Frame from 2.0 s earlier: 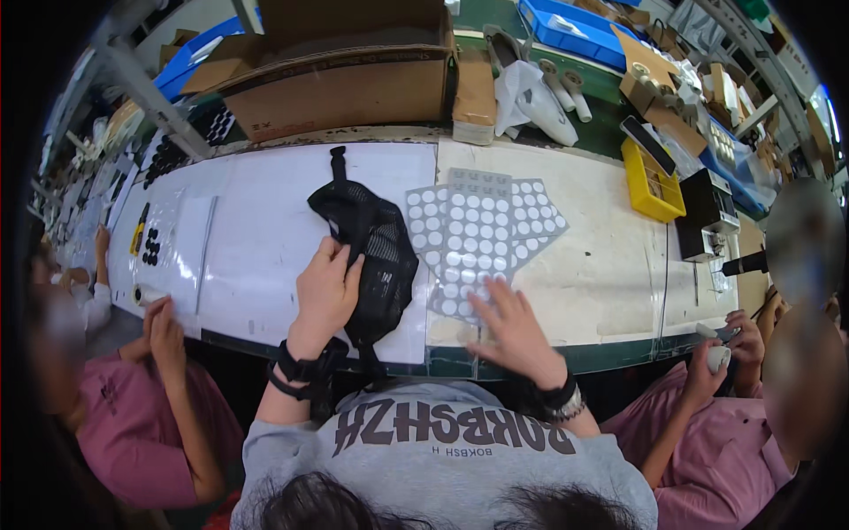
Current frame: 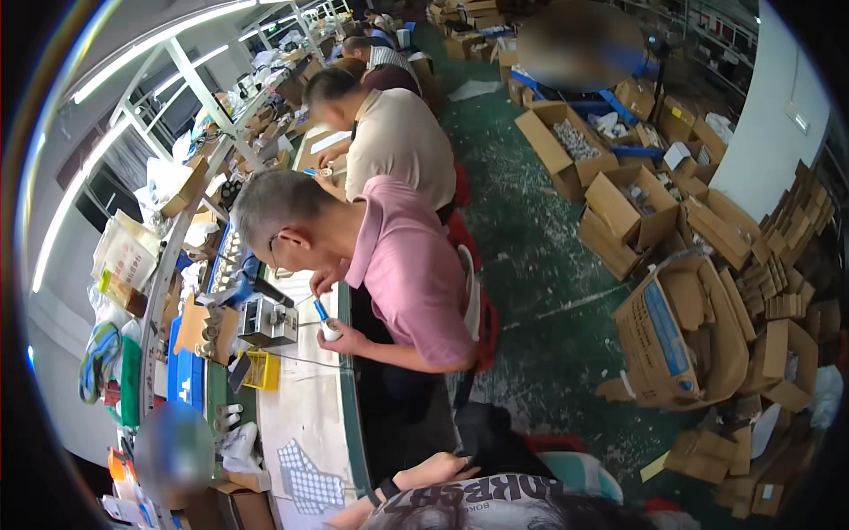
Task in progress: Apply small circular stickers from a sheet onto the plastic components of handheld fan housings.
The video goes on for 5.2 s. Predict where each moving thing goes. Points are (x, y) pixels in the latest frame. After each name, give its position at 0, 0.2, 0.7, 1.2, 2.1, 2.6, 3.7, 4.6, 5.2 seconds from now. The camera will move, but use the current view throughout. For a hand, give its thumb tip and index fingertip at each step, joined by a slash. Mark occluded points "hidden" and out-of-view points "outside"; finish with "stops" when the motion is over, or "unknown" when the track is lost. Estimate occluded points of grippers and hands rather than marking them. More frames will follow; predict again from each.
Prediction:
black mesh pouch with straps: (486, 435) (531, 405) (592, 319) (657, 242) (500, 101) (487, 71) (457, 39) (443, 29) (448, 21)
left hand: (475, 474)/(462, 471) (526, 449)/(513, 443) (588, 350)/(573, 348) (650, 265)/(639, 261) (512, 106)/(505, 111) (492, 74)/(488, 76) (462, 40)/(459, 43) (448, 29)/(446, 31) (451, 24)/(450, 25)
right hand: (589, 465)/(590, 458) (571, 453)/(573, 447) (617, 462)/(619, 459) (719, 393)/(720, 389) (567, 66)/(564, 63) outside outside outside (449, 19)/(444, 18)

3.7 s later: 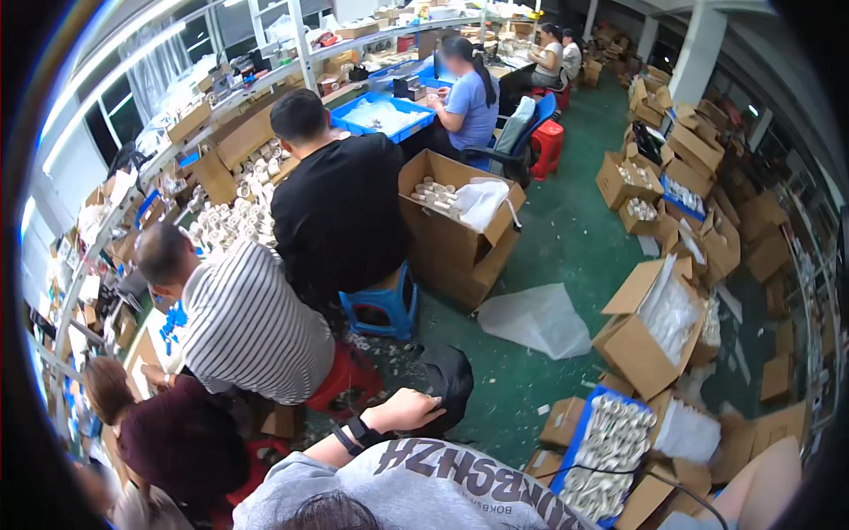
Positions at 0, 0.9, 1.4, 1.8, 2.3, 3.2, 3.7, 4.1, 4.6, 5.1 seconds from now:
black mesh pouch with straps: (446, 386) (551, 201) (598, 166) (602, 157) (584, 120) (559, 95) (538, 92) stops
left hand: (441, 415)/(427, 411) (556, 218)/(548, 219) (597, 181)/(594, 180) (600, 157)/(598, 156) (580, 125)/(571, 126) (562, 99)/(552, 102) (541, 95)/(535, 97) (536, 99)/(532, 101) stops
right hand: (721, 476)/(765, 440) (693, 167)/(699, 153) (605, 166)/(598, 153) (602, 161)/(604, 158) (593, 116)/(597, 114) (565, 92)/(565, 90) (544, 90)/(544, 88) (540, 91)/(540, 89) stops

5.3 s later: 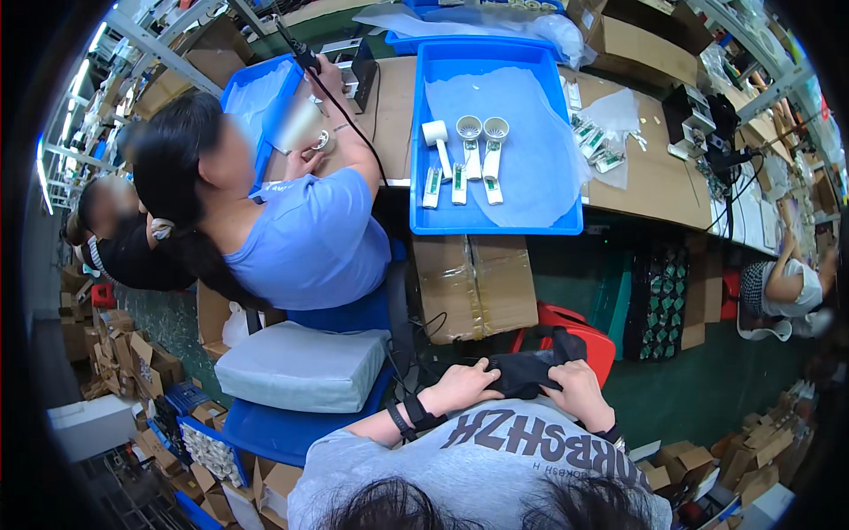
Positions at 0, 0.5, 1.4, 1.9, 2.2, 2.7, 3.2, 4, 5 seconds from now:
left hand: (501, 398)/(493, 377) (495, 391)/(488, 385) (486, 385)/(478, 379) (492, 387)/(486, 356) (489, 395)/(476, 351) (486, 392)/(481, 364) (492, 388)/(484, 372) (482, 384)/(475, 370) (486, 385)/(480, 361)
right hand: (546, 389)/(554, 382) (546, 386)/(554, 378) (537, 378)/(545, 371) (532, 379)/(539, 375) (526, 385)/(535, 381) (527, 389)/(537, 386) (545, 388)/(553, 386) (538, 383)/(546, 379) (540, 383)/(548, 377)

